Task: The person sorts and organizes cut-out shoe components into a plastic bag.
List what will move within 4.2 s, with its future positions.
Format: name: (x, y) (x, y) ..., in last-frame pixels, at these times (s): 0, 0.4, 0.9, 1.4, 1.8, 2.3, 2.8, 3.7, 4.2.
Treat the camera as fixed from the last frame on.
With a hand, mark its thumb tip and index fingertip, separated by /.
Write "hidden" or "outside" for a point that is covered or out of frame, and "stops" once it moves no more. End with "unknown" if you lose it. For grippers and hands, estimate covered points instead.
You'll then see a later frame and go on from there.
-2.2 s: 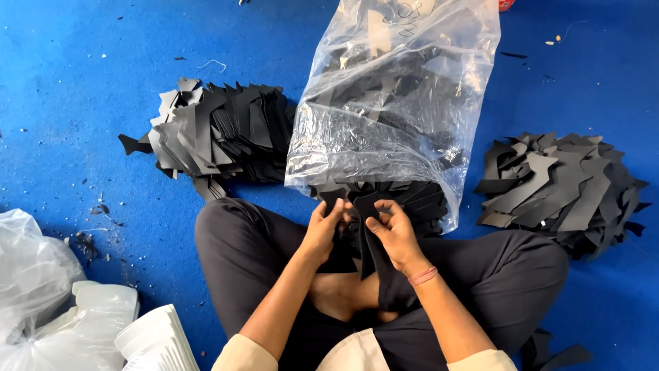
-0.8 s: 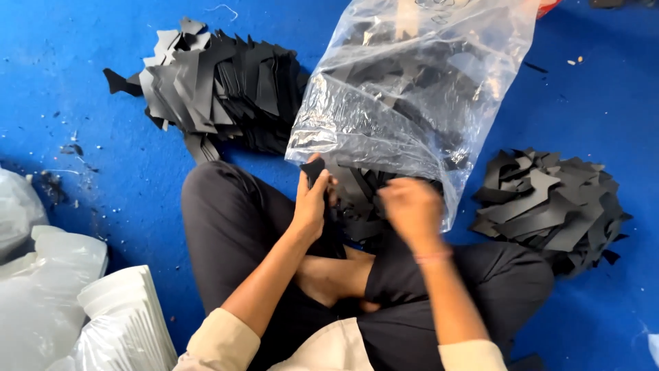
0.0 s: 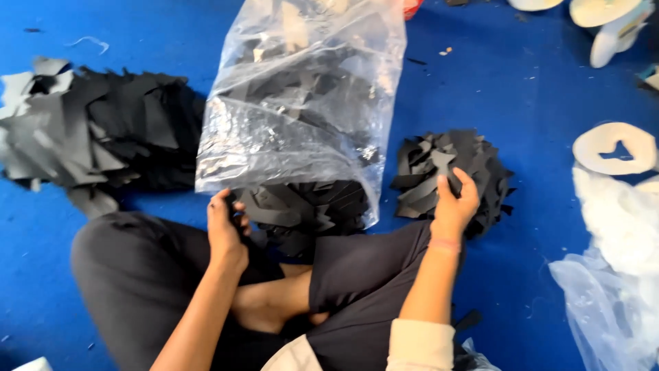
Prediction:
small stack of black cut-out pieces: (234, 213) (224, 221) (233, 223) (236, 220) (244, 215) (219, 229) (249, 228) (213, 228) (223, 222)
black cut-out shoe piece: hidden hidden (299, 200) (361, 202) (459, 173) (435, 177) (435, 177) hidden hidden
black cut-out shoe piece: hidden hidden hidden hidden hidden (255, 208) (271, 229) (439, 137) hidden
left hand: (216, 197)/(227, 192) (203, 205)/(208, 196) (219, 204)/(228, 197) (225, 202)/(236, 197) (236, 199)/(246, 194) (201, 211)/(203, 203) (261, 208)/(257, 205) (194, 209)/(190, 206) (222, 207)/(217, 200)
right hand: (440, 177)/(453, 169) (281, 220)/(283, 204) (297, 210)/(315, 174) (370, 189)/(360, 182) (472, 172)/(469, 165) (252, 232)/(251, 213) (259, 241)/(263, 220) (441, 157)/(444, 150) (286, 231)/(281, 217)

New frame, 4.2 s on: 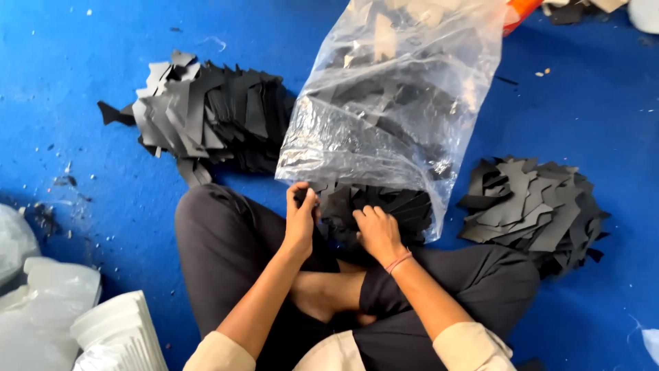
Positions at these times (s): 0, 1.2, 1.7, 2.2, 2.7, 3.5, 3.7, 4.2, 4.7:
small stack of black cut-out pieces: (308, 206) (319, 207) (302, 204) (320, 208) (320, 207) (322, 211) (322, 199) (315, 206) (311, 204)
black cut-out shoe piece: hidden (438, 178) (549, 210) (549, 210) (549, 210) hidden hidden hidden hidden
black cut-out shoe piece: hidden hidden hidden hidden hidden (359, 202) (369, 197) (545, 202) (565, 205)
left hand: (310, 193)/(307, 186) (316, 211)/(316, 173) (309, 186)/(293, 173) (328, 198)/(324, 187) (338, 198)/(329, 187) (340, 207)/(333, 192) (340, 202)/(331, 195) (324, 201)/(317, 187) (320, 193)/(319, 189)
right hand: (360, 229)/(358, 215) (454, 185)/(460, 174) (365, 216)/(371, 202) (339, 228)/(342, 196) (348, 224)/(342, 202) (342, 218)/(348, 208) (357, 215)/(360, 206) (531, 202)/(541, 197) (349, 233)/(341, 220)

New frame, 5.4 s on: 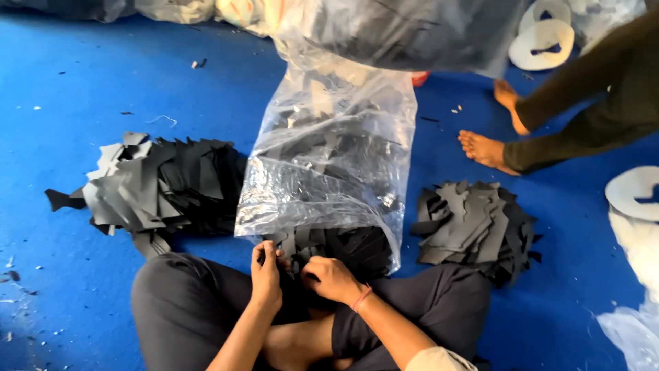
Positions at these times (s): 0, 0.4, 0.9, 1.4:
small stack of black cut-out pieces: (264, 259) (280, 253) (276, 257) (254, 258)
left hand: (270, 245)/(273, 244) (289, 243)/(288, 239) (287, 247)/(281, 241) (261, 244)/(253, 235)
right hand: (307, 281)/(306, 278) (316, 261)/(310, 236) (314, 277)/(323, 235) outside

